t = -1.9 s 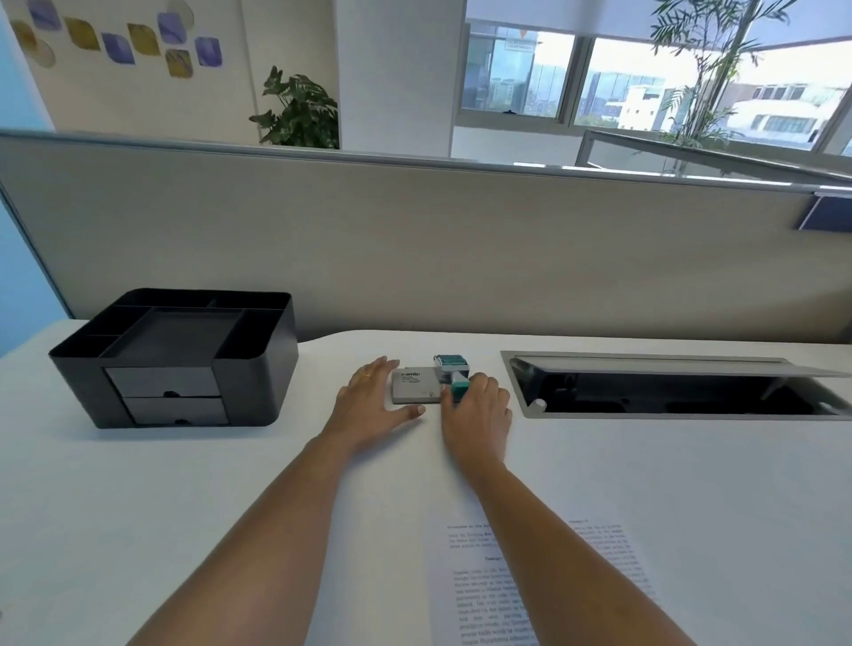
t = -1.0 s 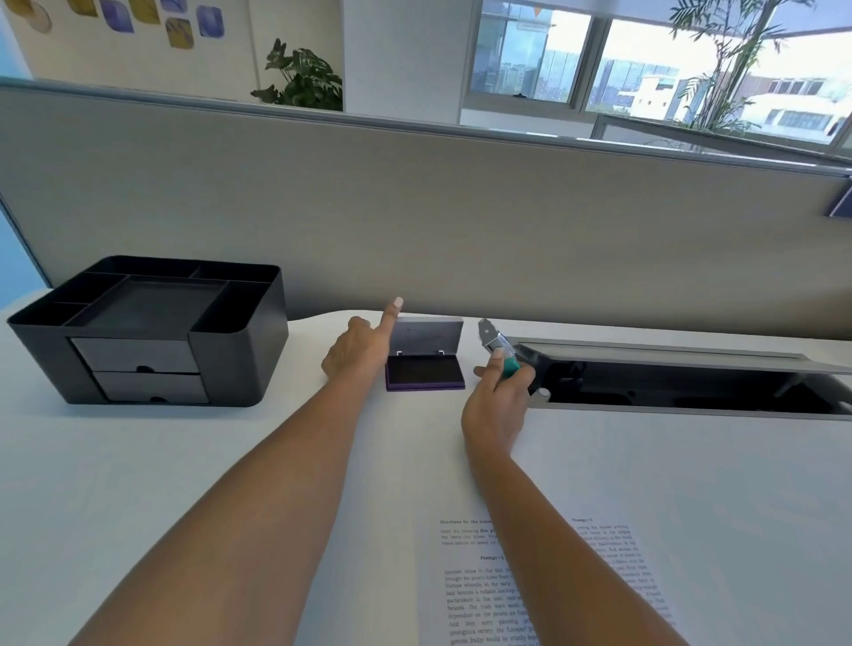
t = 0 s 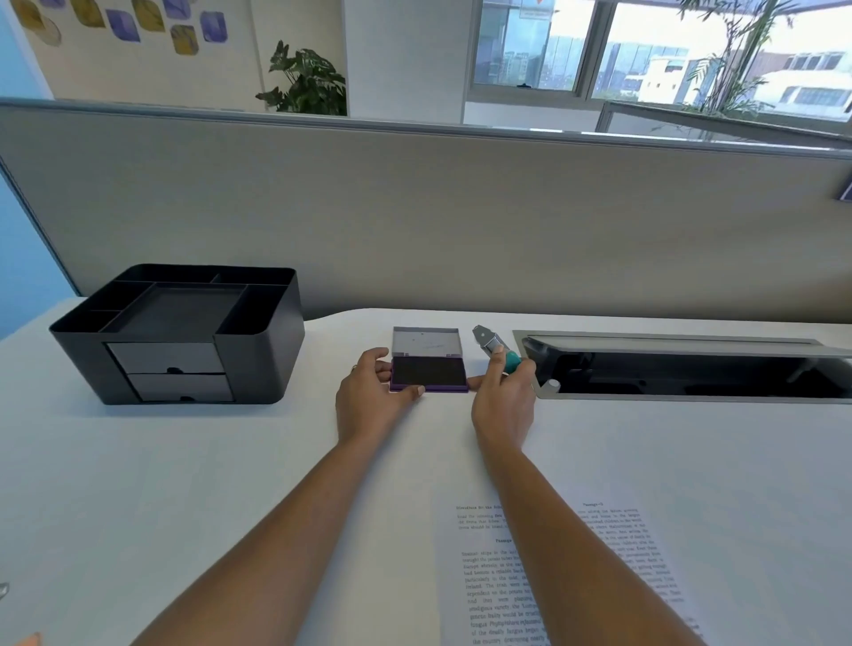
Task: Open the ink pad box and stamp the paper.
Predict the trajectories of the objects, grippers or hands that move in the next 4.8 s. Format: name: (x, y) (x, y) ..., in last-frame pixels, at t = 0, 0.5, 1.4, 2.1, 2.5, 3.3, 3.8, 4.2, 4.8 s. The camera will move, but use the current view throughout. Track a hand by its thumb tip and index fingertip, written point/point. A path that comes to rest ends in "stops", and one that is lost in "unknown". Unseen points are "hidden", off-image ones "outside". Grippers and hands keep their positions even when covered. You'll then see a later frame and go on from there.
teal-handled stamp: (497, 348) (483, 344) (442, 355) stops
right hand: (502, 349)/(503, 364) (486, 333)/(497, 350) (430, 343)/(450, 341) (432, 343)/(448, 337) (429, 336)/(451, 330) (428, 334)/(450, 327) (430, 341)/(447, 339) (432, 334)/(450, 333) (432, 336)/(451, 332)

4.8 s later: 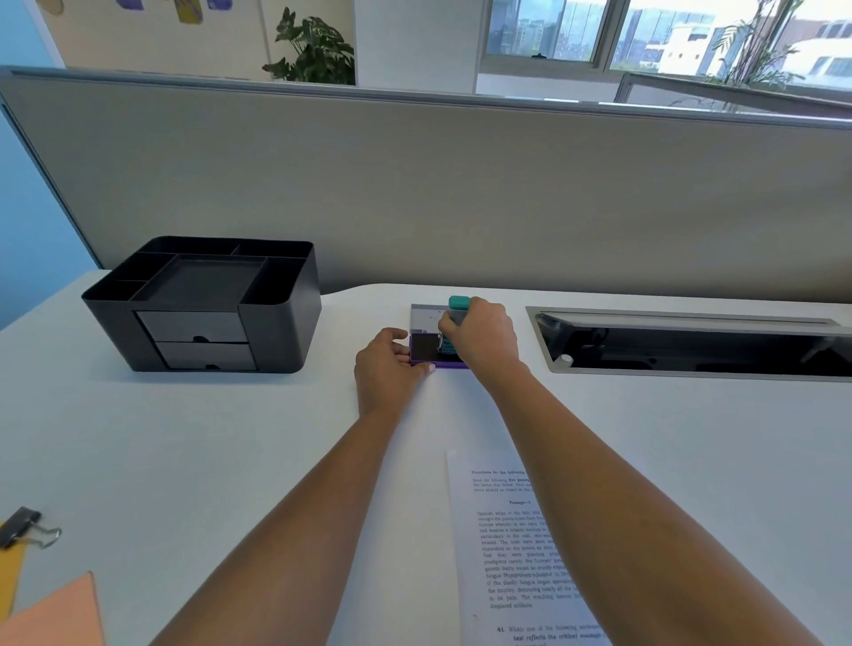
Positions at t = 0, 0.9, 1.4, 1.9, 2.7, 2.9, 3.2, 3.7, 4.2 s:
teal-handled stamp: (454, 324) (527, 430) outside outside outside outside outside outside outside
left hand: (433, 365)/(403, 335) (427, 535)/(408, 482) outside outside outside stops
right hand: (448, 309)/(466, 306) (518, 407)/(533, 418) outside outside outside outside outside outside outside

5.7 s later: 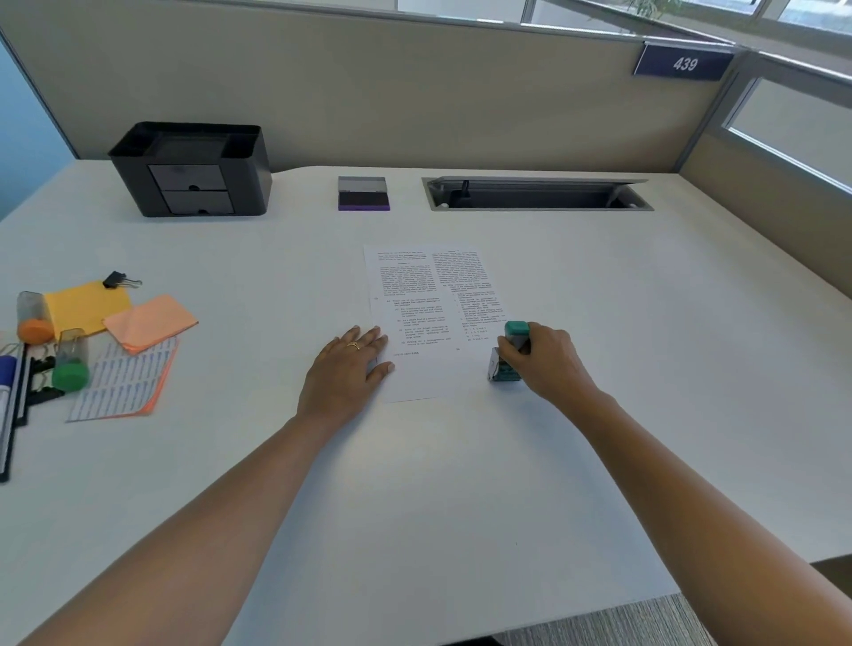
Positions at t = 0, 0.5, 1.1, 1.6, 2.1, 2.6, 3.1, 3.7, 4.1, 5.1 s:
teal-handled stamp: (510, 352) (511, 354) (512, 356) (522, 322) (484, 326) (414, 287) (385, 212) (408, 170) stops
left hand: (390, 357)/(384, 328) (390, 358)/(384, 329) (389, 358)/(383, 329) (390, 359)/(386, 330) (385, 353)/(383, 324) (362, 331)/(365, 314) (322, 278)/(331, 271) (333, 203)/(338, 209) (339, 176)/(343, 173) (331, 154)/(337, 153)
right hand: (503, 338)/(520, 354) (505, 343)/(523, 361) (506, 344)/(524, 363) (522, 303)/(540, 329) (480, 308)/(488, 325) (406, 279)/(417, 290) (386, 202)/(388, 212) (409, 172)/(409, 184) (409, 172)/(419, 177) (406, 173)/(412, 180)

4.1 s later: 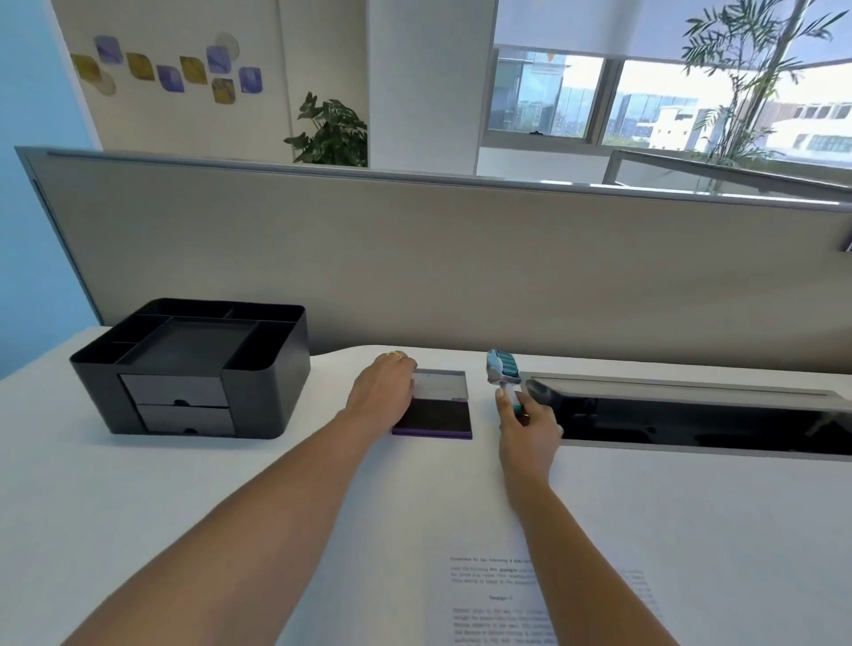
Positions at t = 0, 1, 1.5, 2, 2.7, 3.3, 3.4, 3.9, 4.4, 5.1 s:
teal-handled stamp: (507, 380) (502, 378) (503, 378) (498, 381) (454, 394) stops
left hand: (400, 375)/(407, 366) (393, 344)/(402, 340) (419, 412)/(413, 391) (417, 422)/(415, 403) stops
right hand: (507, 387)/(519, 386) (501, 385)/(507, 389) (503, 385)/(503, 394) (495, 385)/(495, 397) (449, 398)/(469, 394) (447, 399)/(463, 398) (447, 401)/(462, 402) (441, 394)/(467, 401) (446, 402)/(465, 409) (445, 402)/(466, 408)

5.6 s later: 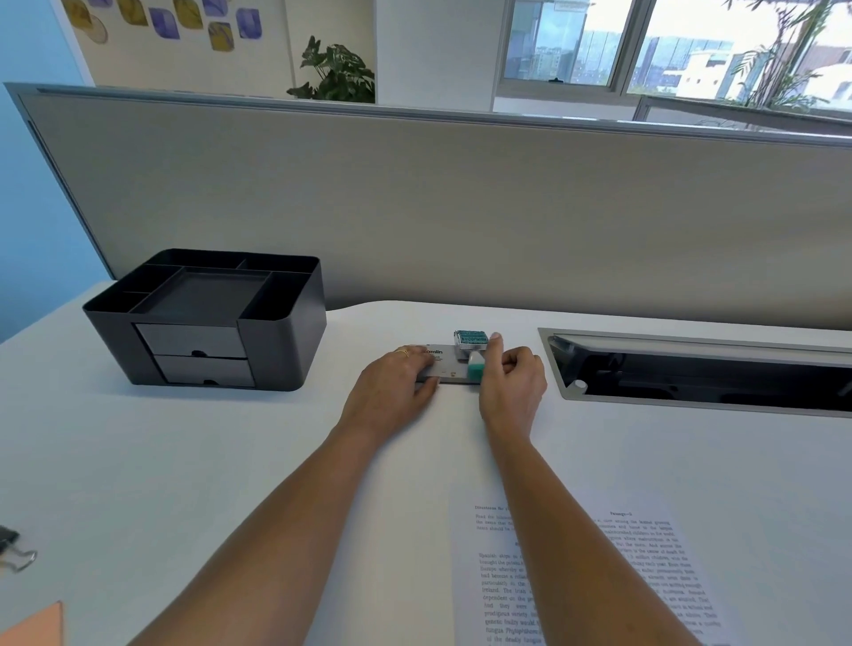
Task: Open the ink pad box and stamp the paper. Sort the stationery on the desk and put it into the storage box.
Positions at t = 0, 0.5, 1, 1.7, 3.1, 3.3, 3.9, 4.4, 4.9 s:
clear tube with orange cap: hidden hidden outside outside outside outside outside (13, 394) (254, 250)
clear tube with green cap: hidden hidden outside outside outside outside outside (66, 550) (248, 282)
left hand: (434, 372)/(431, 350) (405, 408)/(398, 376) (334, 580)/(344, 516) outside outside outside outside outside/(2, 332) (242, 233)/(253, 209)
right hand: (500, 335)/(496, 363) (490, 383)/(493, 390) (367, 548)/(373, 536) outside outside outside outside (57, 577)/(87, 529) (255, 289)/(264, 261)

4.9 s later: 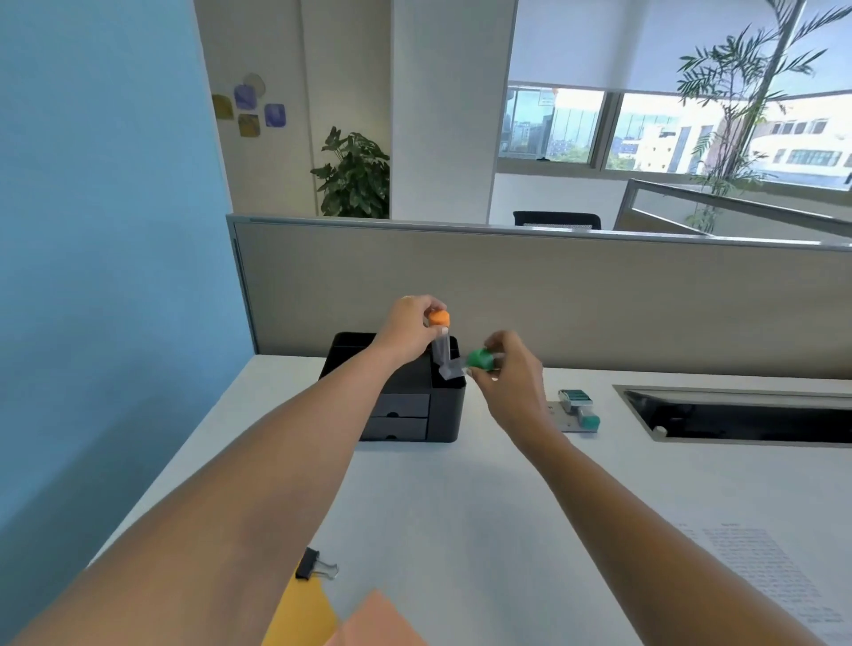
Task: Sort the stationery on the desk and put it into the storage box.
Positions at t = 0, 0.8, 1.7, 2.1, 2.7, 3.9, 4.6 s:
clear tube with orange cap: (441, 337) (442, 369) (437, 373) stops
clear tube with green cap: (469, 364) (447, 382) (449, 389) hidden hidden hidden hidden
left hand: (443, 328)/(443, 309) (441, 361)/(442, 346) (390, 451)/(396, 428) (353, 570)/(362, 542) outside outside outside
right hand: (473, 368)/(480, 350) (455, 374)/(452, 372) (442, 503)/(437, 487) (426, 637)/(420, 620) outside outside outside

